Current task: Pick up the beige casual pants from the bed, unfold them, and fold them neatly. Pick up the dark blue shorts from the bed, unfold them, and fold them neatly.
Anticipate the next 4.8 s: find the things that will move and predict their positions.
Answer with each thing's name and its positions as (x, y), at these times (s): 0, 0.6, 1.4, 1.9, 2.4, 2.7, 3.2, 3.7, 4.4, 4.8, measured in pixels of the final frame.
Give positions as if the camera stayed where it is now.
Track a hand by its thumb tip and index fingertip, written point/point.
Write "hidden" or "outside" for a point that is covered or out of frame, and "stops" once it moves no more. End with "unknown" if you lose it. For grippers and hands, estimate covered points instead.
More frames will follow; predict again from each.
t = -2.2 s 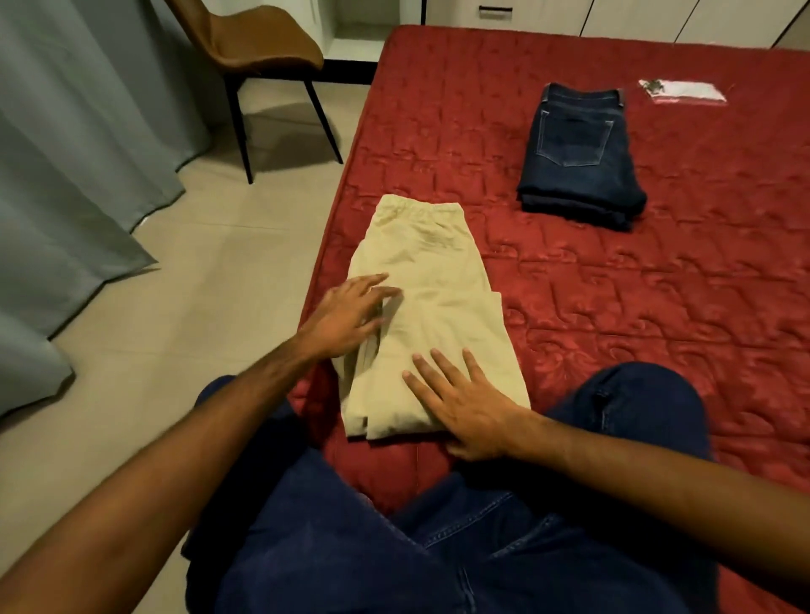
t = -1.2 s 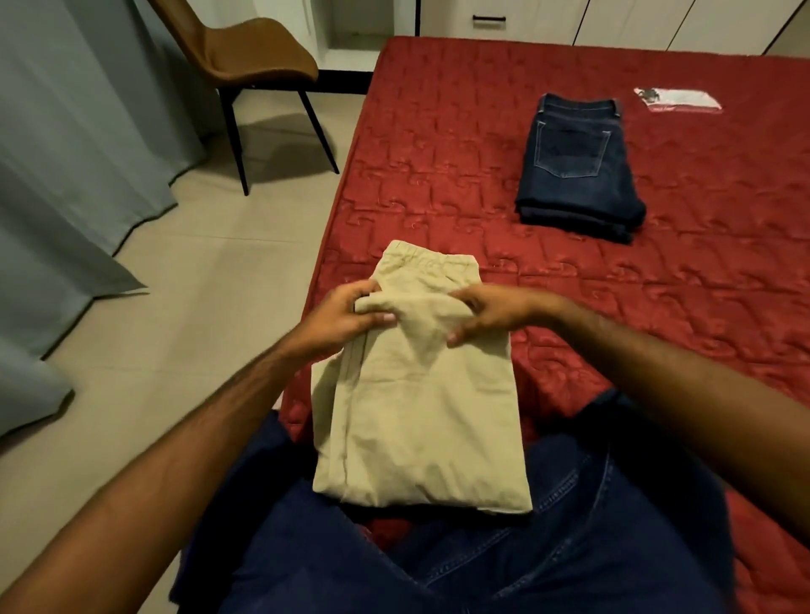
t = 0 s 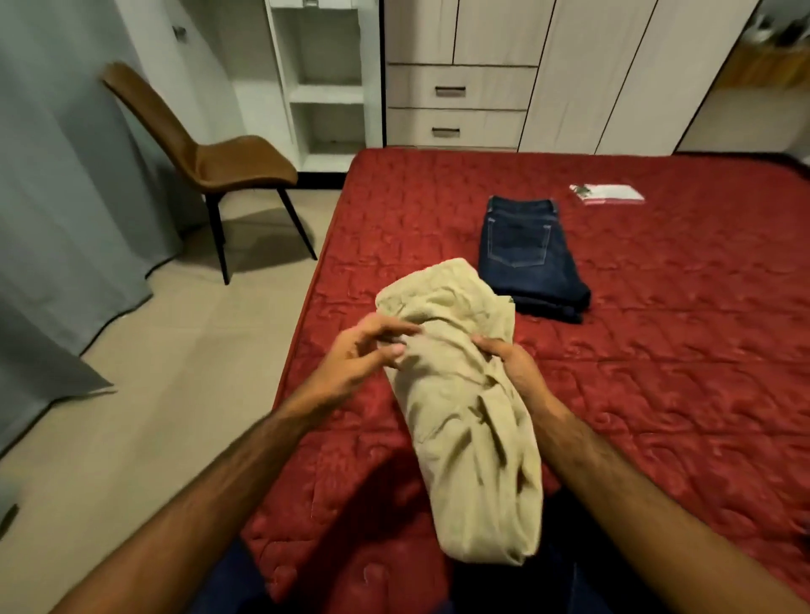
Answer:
beige casual pants: (466, 405) (545, 282) (551, 240) stops
navy track pants with white piping: hidden hidden outside outside outside (665, 432) (491, 411) (469, 407) (407, 331) (389, 234)
left hand: (407, 347)/(415, 327) (510, 255)/(494, 252) (501, 321)/(503, 307) (668, 455)/(681, 459) (766, 536)/(772, 471) (580, 349)/(591, 336) (344, 411)/(351, 382) (344, 416)/(357, 395) (265, 175)/(273, 173) outside
right hand: (468, 343)/(458, 343) (567, 230)/(561, 232) (588, 343)/(587, 327) outside outside (632, 344)/(621, 309) (461, 467)/(449, 427) (492, 441)/(479, 408) (538, 265)/(506, 233) (533, 2)/outside

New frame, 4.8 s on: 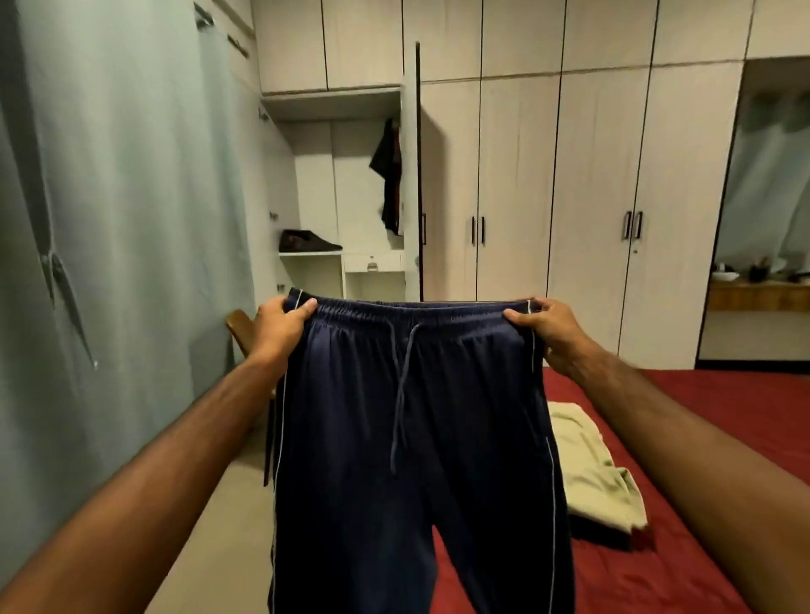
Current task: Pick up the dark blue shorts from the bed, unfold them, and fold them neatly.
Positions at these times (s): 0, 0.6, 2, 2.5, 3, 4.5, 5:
navy track pants with white piping: (418, 449) (366, 351) (457, 358) (402, 574) outside (458, 606) (554, 407)
left hand: (315, 299)/(311, 309) (381, 136)/(393, 157) (392, 147)/(401, 172) (402, 405)/(390, 393) (386, 472)/(375, 457) (424, 568)/(426, 544) (524, 392)/(526, 396)
right hand: (498, 318)/(504, 311) (385, 136)/(378, 163) (496, 142)/(475, 157) (446, 422)/(446, 415) (446, 479)/(446, 464) (485, 566)/(481, 525) (580, 397)/(580, 397)

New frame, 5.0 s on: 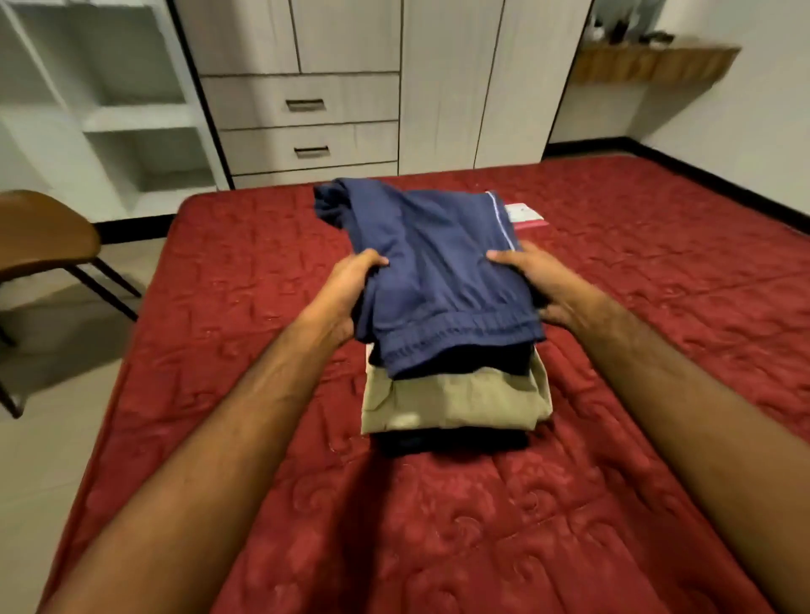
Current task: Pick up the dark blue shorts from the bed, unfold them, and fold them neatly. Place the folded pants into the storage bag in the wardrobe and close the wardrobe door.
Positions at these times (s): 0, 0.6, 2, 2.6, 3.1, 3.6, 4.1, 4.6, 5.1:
beige casual pants: (456, 400) (454, 407) hidden outside outside outside outside outside outside
navy track pants with white piping: (437, 272) (439, 317) outside outside outside outside outside outside outside
folded dark denim jeans: (449, 441) (452, 442) hidden hidden hidden hidden hidden hidden outside
left hand: (391, 264)/(394, 269) (393, 328)/(380, 345) outside outside outside outside outside outside outside
right hand: (486, 259)/(481, 255) (488, 356)/(505, 342) outside outside outside outside outside outside outside

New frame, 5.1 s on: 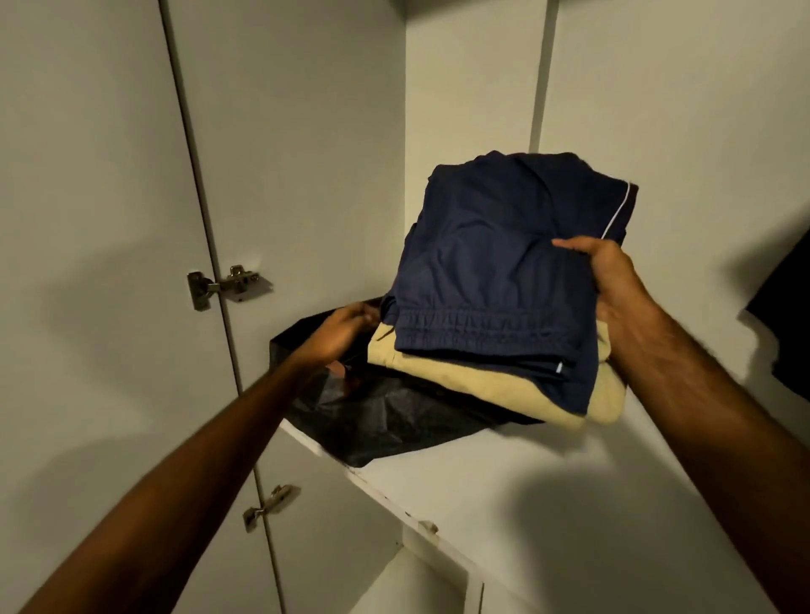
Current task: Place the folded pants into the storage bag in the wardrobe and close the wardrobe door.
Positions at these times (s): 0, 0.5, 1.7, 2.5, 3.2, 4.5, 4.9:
beige casual pants: (487, 386) (447, 332) (372, 391) (373, 391) (336, 387) (338, 378) (338, 378)
navy track pants with white piping: (506, 268) (471, 250) (400, 326) (397, 325) (425, 339) (405, 350) (386, 348)
folded dark denim jeans: (487, 411) (447, 362) (369, 424) (389, 416) hidden hidden hidden
black fabric storage bag: (367, 411) (404, 406) (372, 426) (372, 405) (374, 410) (386, 361) (392, 358)
left hand: (376, 319)/(384, 321) (362, 391)/(365, 382) (338, 441)/(337, 426) (352, 410)/(377, 401) (446, 325)/(447, 306) (432, 342)/(446, 330) (394, 290)/(395, 278)
right hand: (548, 245)/(549, 241) (506, 237)/(500, 238) (428, 331)/(426, 342) (415, 336)/(414, 337) (472, 378)/(467, 382) (467, 283)/(466, 282) (400, 327)/(415, 315)

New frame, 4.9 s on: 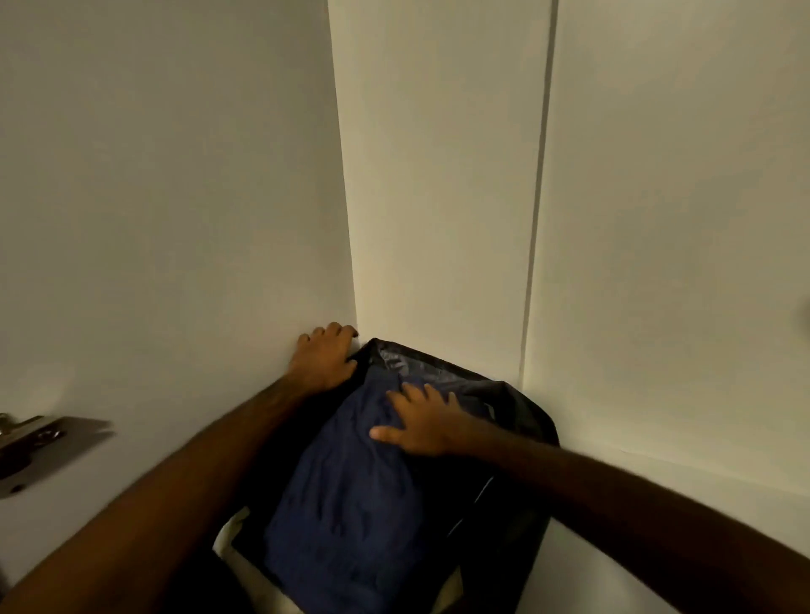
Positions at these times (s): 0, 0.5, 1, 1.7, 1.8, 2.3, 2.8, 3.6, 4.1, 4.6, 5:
navy track pants with white piping: (361, 494) (359, 481) (365, 489) (446, 463) (446, 463) (446, 463) (446, 463) hidden hidden hidden hidden
black fabric storage bag: (373, 506) (387, 500) (533, 503) stops
left hand: (352, 360)/(350, 338) (354, 340)/(351, 331) (390, 392)/(380, 366) (293, 566)/(289, 510) outside/(158, 539) unknown
right hand: (375, 430)/(391, 396) (338, 502)/(339, 430) (382, 457)/(386, 404) (334, 500)/(336, 436) (239, 564)/(242, 459) unknown

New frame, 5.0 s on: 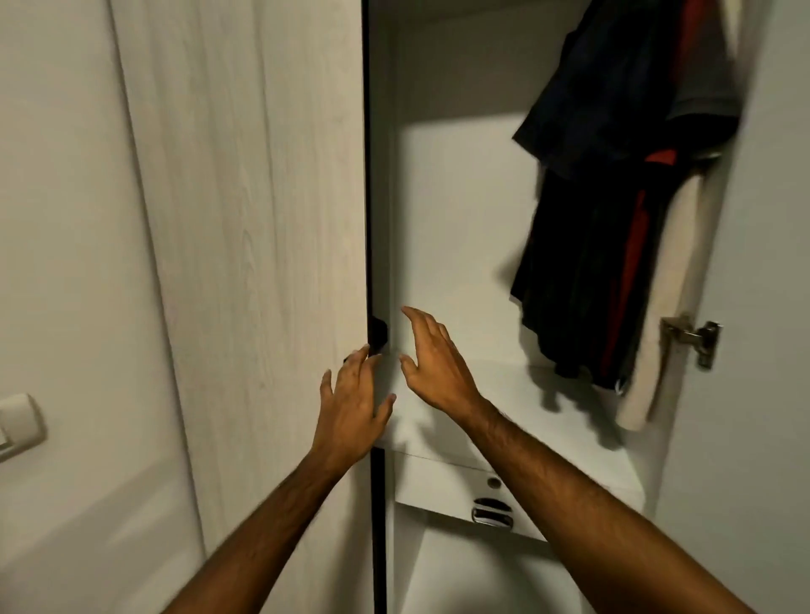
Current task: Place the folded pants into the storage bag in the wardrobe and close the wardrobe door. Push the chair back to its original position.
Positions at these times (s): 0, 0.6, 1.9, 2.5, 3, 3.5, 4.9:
plain light wood wardrobe door: (259, 304) (300, 342) (300, 342) (230, 312) (249, 314) (255, 315) (306, 384)
light wood wardrobe door with paper sheet: (753, 342) (753, 342) (645, 395) (510, 293) (502, 291) (503, 305) (454, 519)
right hand: (405, 356)/(406, 310) outside outside (349, 439)/(386, 372) (361, 394)/(390, 340) (368, 386)/(394, 337) outside/(124, 604)

